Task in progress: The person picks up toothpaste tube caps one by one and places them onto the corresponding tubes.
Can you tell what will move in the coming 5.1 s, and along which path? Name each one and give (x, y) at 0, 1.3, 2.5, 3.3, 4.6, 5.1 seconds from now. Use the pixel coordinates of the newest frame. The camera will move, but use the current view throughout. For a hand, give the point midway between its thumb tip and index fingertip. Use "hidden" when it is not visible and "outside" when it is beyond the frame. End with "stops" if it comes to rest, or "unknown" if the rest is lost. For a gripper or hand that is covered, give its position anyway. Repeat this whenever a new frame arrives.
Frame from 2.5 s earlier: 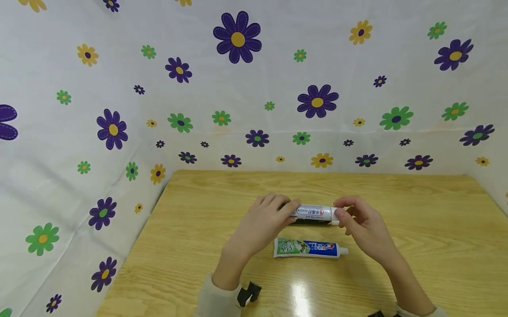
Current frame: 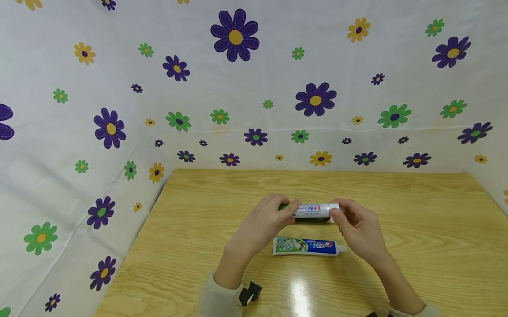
left hand: (289, 209) (285, 199) (277, 206) (275, 208) (271, 206) (271, 206)
right hand: (319, 206) (330, 196) (337, 193) (333, 194) (327, 199) (326, 199)

